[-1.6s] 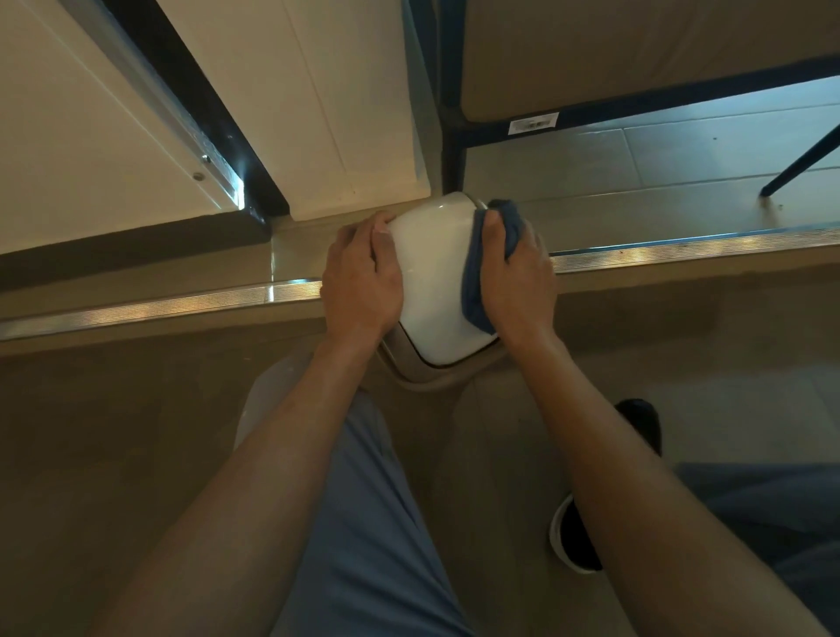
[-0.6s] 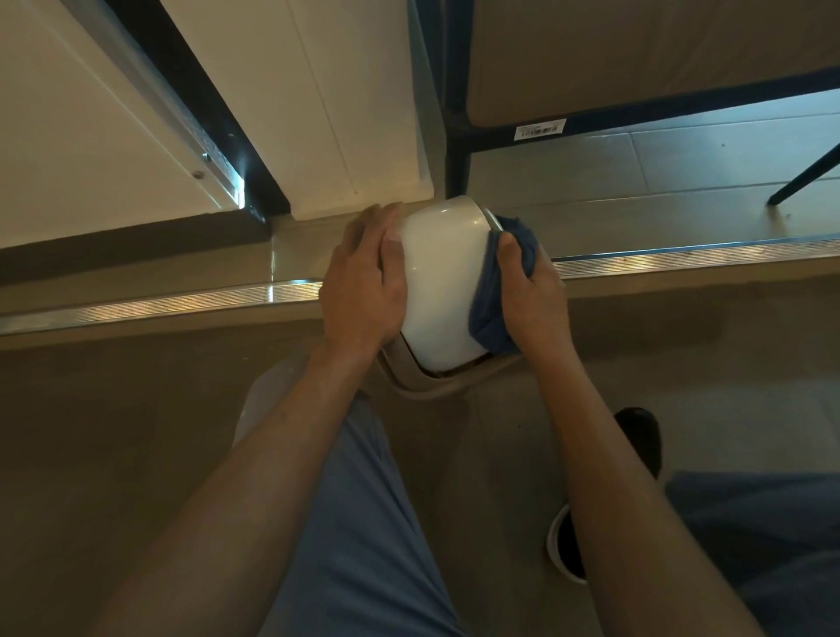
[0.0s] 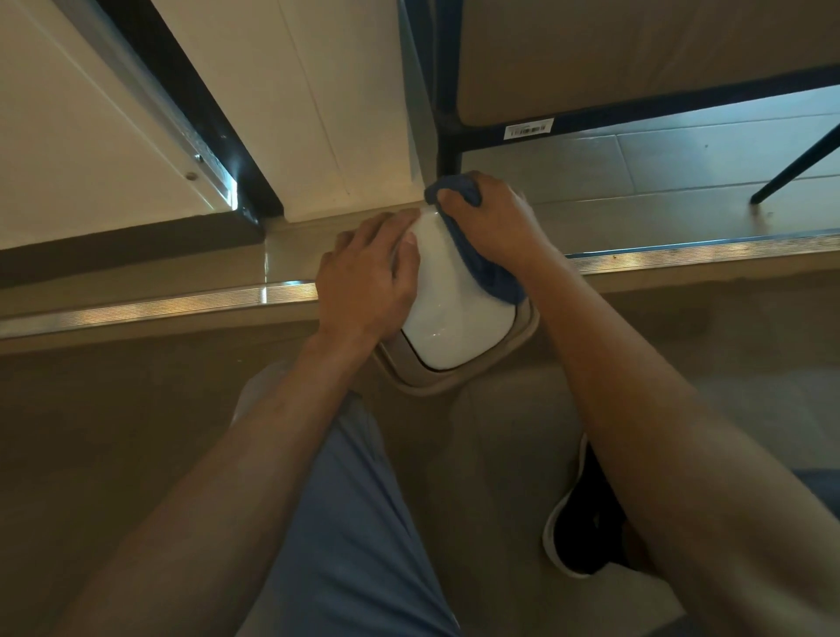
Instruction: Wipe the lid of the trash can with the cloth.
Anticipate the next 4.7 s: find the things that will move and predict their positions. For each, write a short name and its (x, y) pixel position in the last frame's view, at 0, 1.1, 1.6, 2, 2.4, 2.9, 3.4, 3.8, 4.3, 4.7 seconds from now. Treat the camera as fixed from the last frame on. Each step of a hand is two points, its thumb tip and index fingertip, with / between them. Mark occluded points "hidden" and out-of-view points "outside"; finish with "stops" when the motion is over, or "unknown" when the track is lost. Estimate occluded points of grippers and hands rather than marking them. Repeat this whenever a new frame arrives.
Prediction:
blue cloth: (472, 247) (508, 314) (509, 356) (516, 350) (538, 331) (541, 305) (529, 273) (526, 250) (525, 237) (360, 245)
left hand: (405, 236)/(407, 212) (402, 235)/(407, 213) (401, 237)/(406, 214) (401, 236)/(406, 212) (400, 234)/(407, 211) (399, 235)/(407, 212) (403, 236)/(414, 214) (405, 236)/(414, 213) (416, 232)/(415, 207) (322, 229)/(360, 209)
right hand: (445, 189)/(450, 190) (532, 276)/(530, 279) (537, 315)/(535, 310) (540, 305)/(532, 304) (522, 275)/(521, 290) (511, 254)/(511, 281) (494, 235)/(496, 259) (496, 199)/(500, 215) (506, 185)/(512, 208) (391, 172)/(368, 167)

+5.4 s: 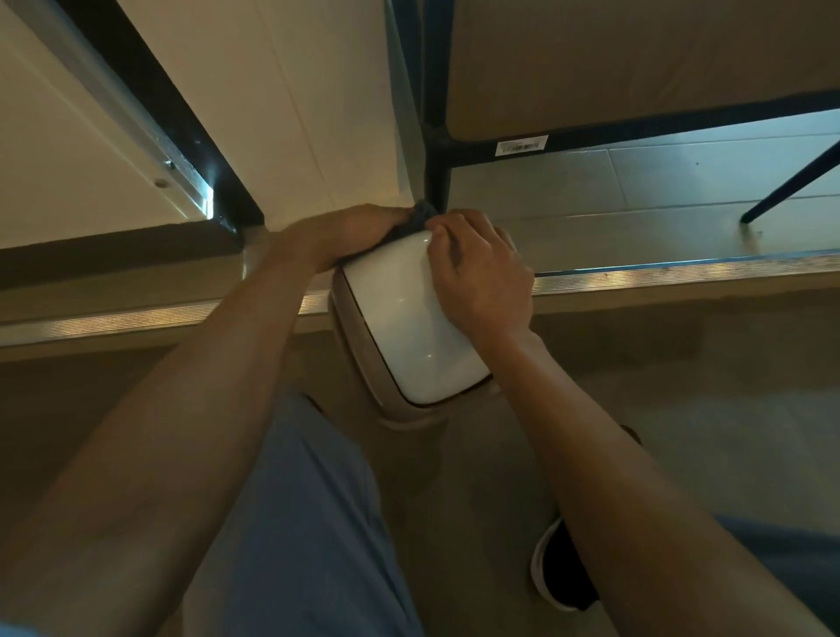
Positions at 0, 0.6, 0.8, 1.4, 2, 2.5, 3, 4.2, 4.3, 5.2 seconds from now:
blue cloth: (407, 223) (416, 224) (359, 246) (380, 234) (339, 353) (343, 360) (349, 371) (436, 399) (469, 374) (369, 316)
left hand: (426, 209)/(419, 235) (418, 217)/(431, 232) (375, 234)/(372, 260) (382, 223)/(388, 247) (340, 378)/(339, 352) (341, 380)/(340, 355) (350, 390)/(346, 367) (466, 414)/(457, 401) (500, 398)/(485, 375) (392, 343)/(369, 311)

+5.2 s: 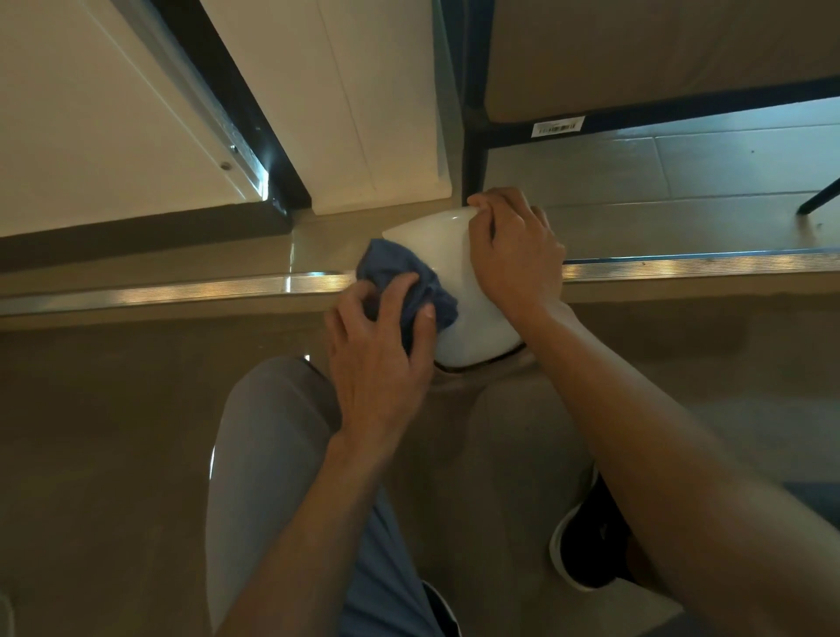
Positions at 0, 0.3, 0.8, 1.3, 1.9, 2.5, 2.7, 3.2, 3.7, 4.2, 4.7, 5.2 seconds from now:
blue cloth: (404, 282) (451, 215) (432, 237) (441, 256) (421, 250) (487, 271) (477, 270) (464, 245) (483, 254) (470, 237) (460, 241) (504, 275)
left hand: (424, 308)/(404, 279) (441, 206)/(438, 215) (458, 268)/(453, 238) (477, 294)/(469, 258) (433, 269)/(416, 243) (463, 182)/(468, 187) (413, 241)/(418, 225) (400, 243)/(409, 226) stops
right hand: (486, 208)/(474, 202) (489, 206)/(474, 204) (500, 204)/(477, 199) (504, 212)/(476, 213) (500, 216)/(475, 216) (497, 184)/(491, 162) (496, 217)/(490, 205) (464, 219)/(484, 215) (478, 201)/(489, 215) (463, 215)/(486, 215) (457, 219)/(477, 221) (515, 252)/(522, 261)

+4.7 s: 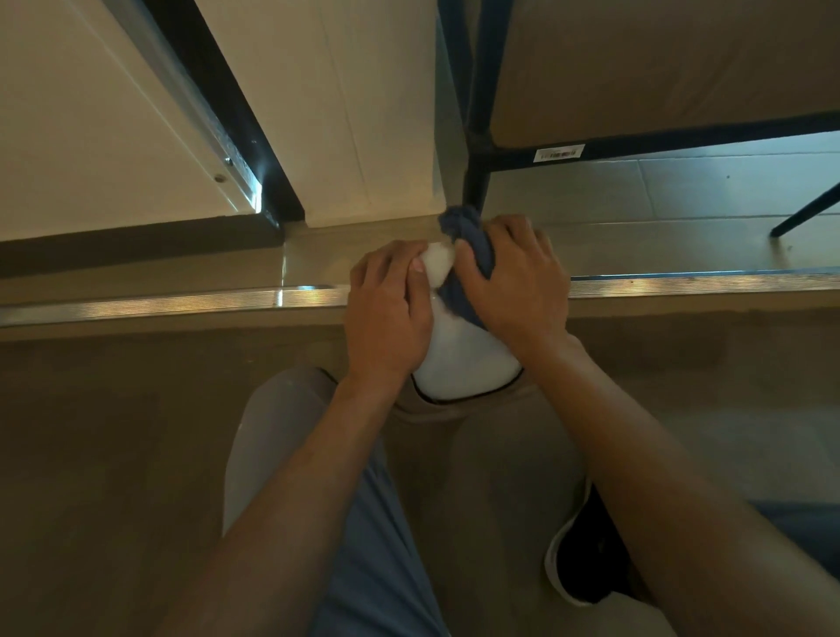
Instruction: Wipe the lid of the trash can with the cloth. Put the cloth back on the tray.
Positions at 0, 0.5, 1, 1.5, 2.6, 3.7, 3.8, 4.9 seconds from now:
blue cloth: (466, 263) (508, 296) (496, 270) (489, 265) (502, 285) (541, 255) (568, 244) hidden
left hand: (411, 264)/(418, 245) (411, 265)/(416, 244) (409, 264)/(414, 245) (410, 267)/(415, 245) (466, 238)/(463, 227) (468, 225)/(476, 215) (494, 208)/(494, 201) unknown
right hand: (464, 241)/(481, 243) (521, 274)/(525, 282) (501, 220)/(502, 248) (498, 227)/(503, 244) (538, 258)/(544, 225) (572, 220)/(555, 195) (603, 209)/(583, 185) unknown

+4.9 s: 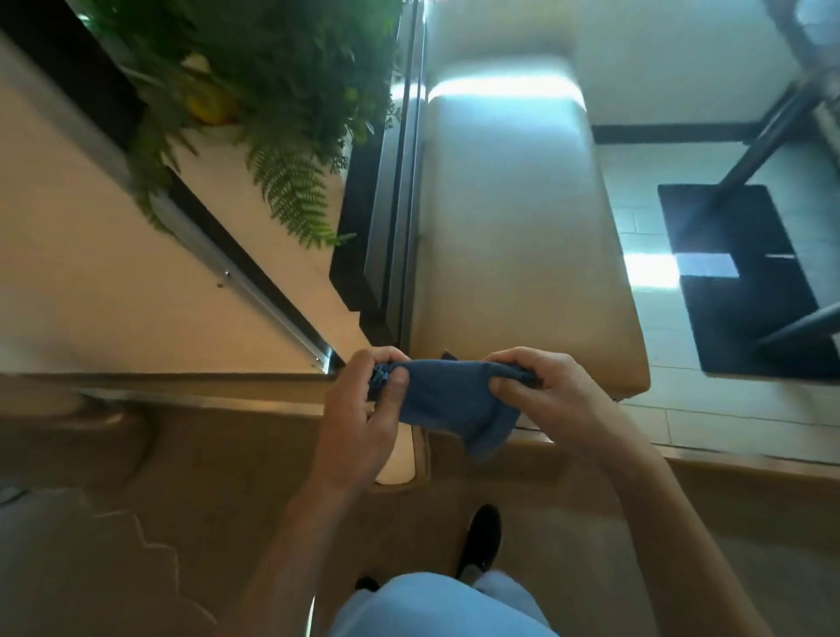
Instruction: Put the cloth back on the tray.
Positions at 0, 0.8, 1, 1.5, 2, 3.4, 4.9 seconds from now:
blue cloth: (455, 399) (572, 505) (613, 591) outside outside outside outside
left hand: (404, 372)/(407, 361) (519, 419)/(534, 408) (572, 478)/(585, 466) (803, 616)/(815, 619) outside outside outside
right hand: (491, 378)/(478, 364) (671, 496)/(660, 474) (724, 596)/(706, 565) outside outside outside outside

